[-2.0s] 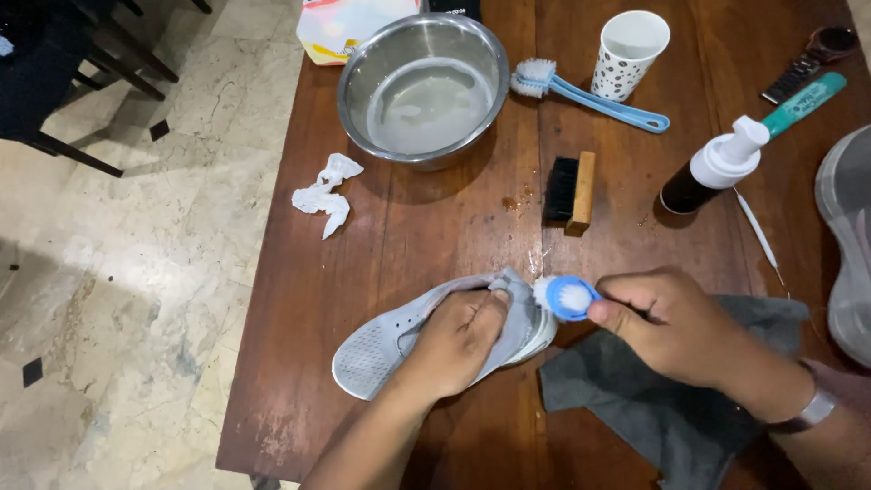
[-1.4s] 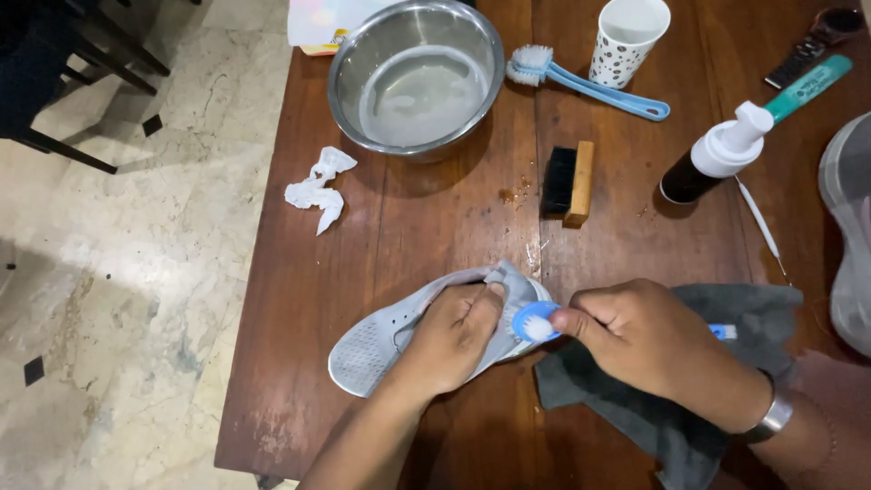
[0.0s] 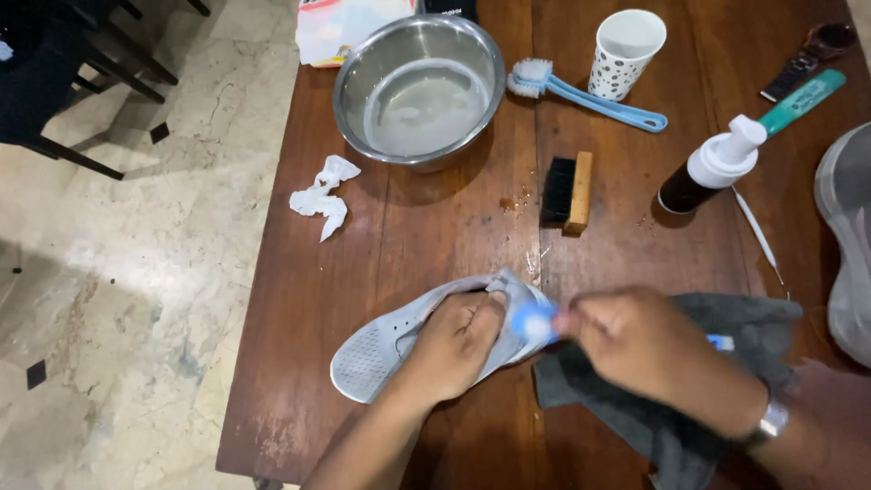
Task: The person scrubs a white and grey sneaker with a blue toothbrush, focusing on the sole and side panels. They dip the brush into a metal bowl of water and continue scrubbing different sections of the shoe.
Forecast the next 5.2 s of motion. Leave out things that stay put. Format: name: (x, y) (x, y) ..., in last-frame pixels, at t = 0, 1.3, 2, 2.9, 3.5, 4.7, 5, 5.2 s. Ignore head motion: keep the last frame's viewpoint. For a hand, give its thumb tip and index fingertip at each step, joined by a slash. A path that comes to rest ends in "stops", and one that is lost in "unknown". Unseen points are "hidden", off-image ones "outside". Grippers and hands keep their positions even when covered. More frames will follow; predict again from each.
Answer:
bright blue double-sided brush: (619, 331) (610, 357) (616, 340) (608, 367) (617, 321) (615, 344) (621, 331) (615, 355)
left hand: (498, 291)/(475, 332) (502, 293)/(486, 339) (503, 295)/(484, 339) (503, 298)/(485, 339) (499, 295)/(480, 333) (494, 288)/(489, 344) stops
right hand: (556, 327)/(563, 357) (539, 363)/(576, 388) (553, 342)/(583, 374) (542, 374)/(555, 396) (579, 317)/(555, 331) (546, 339)/(601, 370) (547, 331)/(604, 364) (539, 360)/(603, 380)

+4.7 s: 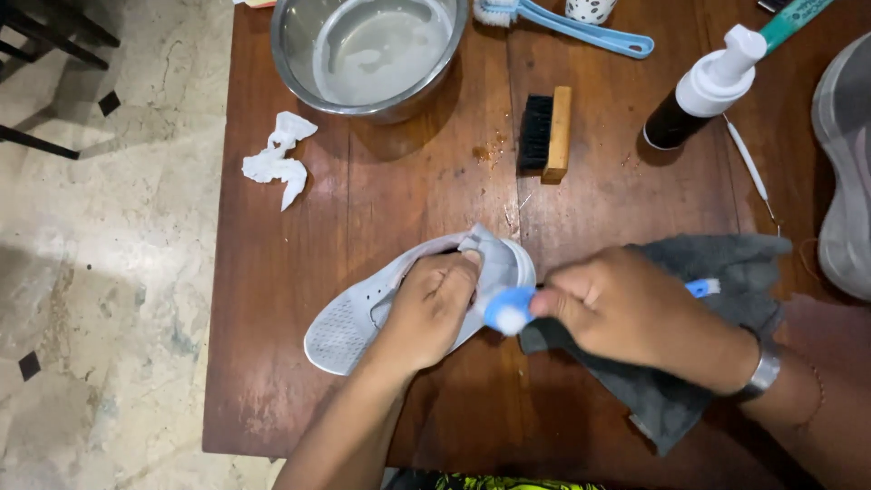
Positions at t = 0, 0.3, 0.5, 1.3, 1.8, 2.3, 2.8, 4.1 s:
bright blue double-sided brush: (599, 299) (604, 286) (598, 311) (605, 285) (610, 259) (601, 286) (597, 286) (603, 294)
left hand: (467, 251)/(466, 310) (469, 254)/(470, 313) (472, 255)/(471, 310) (475, 255)/(451, 299) (475, 256)/(455, 301) (476, 258)/(463, 307) (474, 254)/(454, 300) (469, 280)/(451, 327)
right hand: (527, 299)/(585, 327) (527, 291)/(588, 321) (520, 322)/(587, 337) (549, 290)/(545, 318) (547, 250)/(603, 278) (545, 298)/(550, 324) (521, 305)/(589, 307) (539, 337)/(585, 338)

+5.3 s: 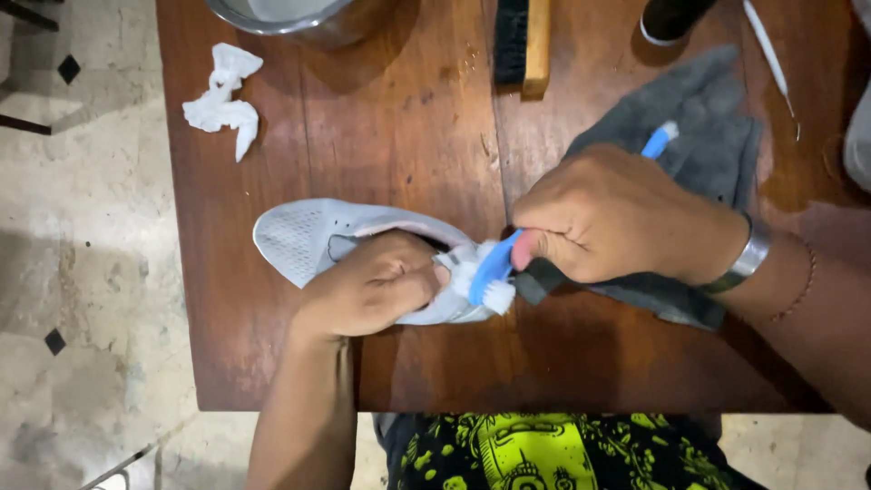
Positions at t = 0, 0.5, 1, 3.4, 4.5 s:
grey and white sneaker without laces: (378, 252) (384, 255) (364, 264) hidden (364, 303)
bright blue double-sided brush: (565, 211) (578, 217) (534, 183) (503, 187) (689, 141)
left hand: (442, 279)/(394, 302) (445, 283)/(392, 301) (488, 327)/(429, 319) unknown
right hand: (511, 277)/(543, 278) (519, 261)/(550, 259) (482, 195)/(471, 172) outside (614, 140)/(601, 117)

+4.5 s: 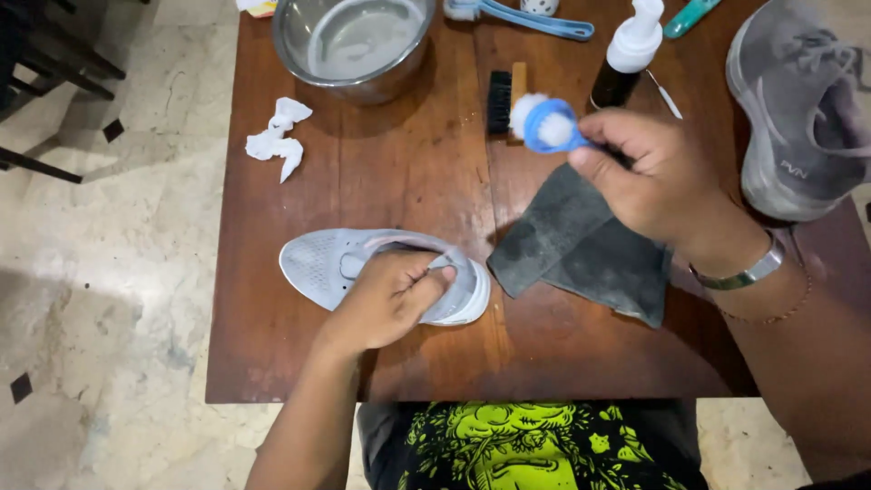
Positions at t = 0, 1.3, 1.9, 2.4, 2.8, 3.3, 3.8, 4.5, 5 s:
grey and white sneaker without laces: (384, 272) (393, 273) (401, 283) (394, 276) stops
bright blue double-sided brush: (619, 157) (543, 207) (527, 237) (506, 278) (513, 210) (502, 254) (506, 246) (515, 210) (520, 209)
left hand: (448, 268)/(411, 291) (442, 286)/(411, 307) (440, 310)/(413, 336) (439, 300)/(407, 321) (434, 305)/(412, 327) (435, 304)/(405, 325) (436, 297)/(401, 303) (425, 310)/(399, 307) (423, 314)/(399, 306)
right hand: (571, 157)/(562, 144) (501, 254)/(550, 248) (504, 263)/(529, 270) (502, 285)/(520, 299) (478, 264)/(517, 266) (493, 274)/(481, 292) (485, 258)/(512, 274) (486, 255)/(520, 259) (503, 256)/(516, 274)

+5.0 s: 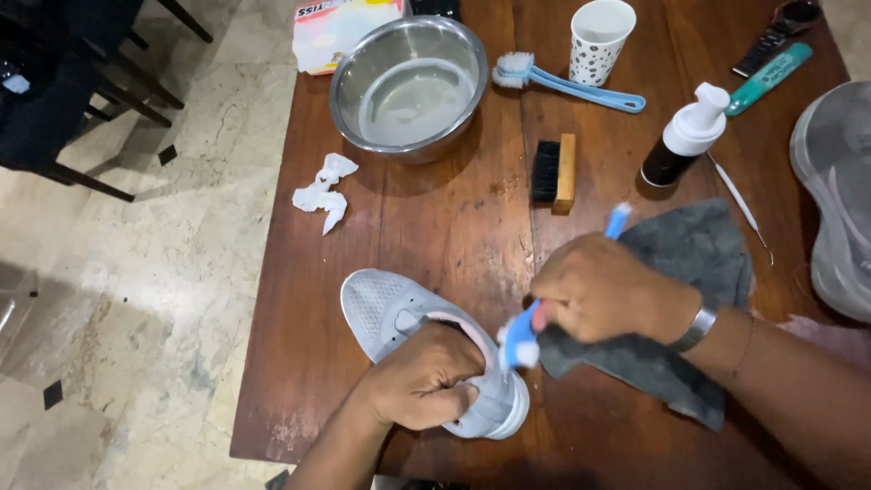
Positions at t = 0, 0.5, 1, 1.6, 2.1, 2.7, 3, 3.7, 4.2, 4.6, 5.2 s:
grey and white sneaker without laces: (434, 351) (435, 353) (434, 356) (426, 372) (469, 345) (476, 334) (479, 342) (489, 334) (492, 329) (437, 308) (444, 280)
bright blue double-sided brush: (565, 283) (565, 289) (561, 290) (566, 274) (580, 292) (581, 287) (578, 343) (589, 306) (592, 304) (601, 252) (549, 362)
left hand: (463, 396)/(439, 385) (470, 395)/(448, 392) (473, 436)/(454, 424) (455, 443)/(452, 437) (442, 399)/(431, 423) (446, 378)/(456, 392) (450, 380)/(446, 402) (453, 378)/(452, 397) (455, 377)/(451, 397) (406, 347)/(410, 363) (440, 312)/(423, 339)
right hand: (545, 329)/(559, 351) (547, 335)/(567, 345) (519, 330)/(567, 317) (534, 281)/(534, 275) (543, 298)/(546, 279) (565, 307)/(573, 339) (562, 343)/(555, 376) (568, 331)/(575, 363) (576, 337)/(568, 367) (590, 257)/(586, 248) (503, 363)/(533, 364)

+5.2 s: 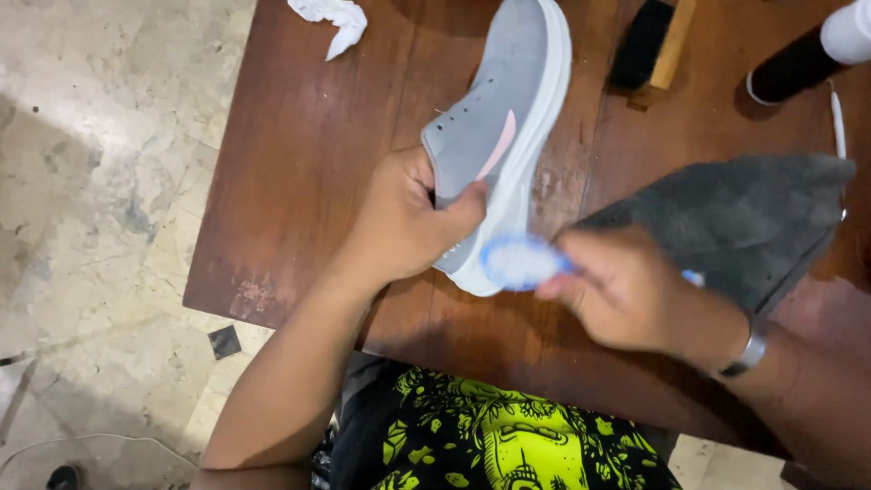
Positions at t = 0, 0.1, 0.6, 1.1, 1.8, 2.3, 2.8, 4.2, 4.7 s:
grey and white sneaker without laces: (499, 143) (502, 148) (508, 145) (511, 143) (511, 141) (510, 144) (507, 145) (505, 146) (531, 156)
bright blue double-sided brush: (592, 269) (604, 237) (611, 223) (615, 216) (615, 209) (612, 210) (613, 210) (755, 99) (610, 208)
left hand: (482, 184)/(455, 212) (484, 188)/(461, 212) (486, 190)/(495, 185) (490, 191)/(482, 199) (490, 191)/(488, 197) (489, 191)/(498, 190) (495, 173)/(485, 208) (509, 234)/(518, 201) (526, 201)/(463, 231)
right hand: (539, 260)/(567, 268) (549, 255)/(579, 267) (570, 252)/(563, 261) (565, 241)/(578, 260) (574, 241)/(562, 252) (570, 240)/(570, 252) (556, 239)/(580, 254) (704, 129)/(677, 113) (562, 244)/(587, 242)

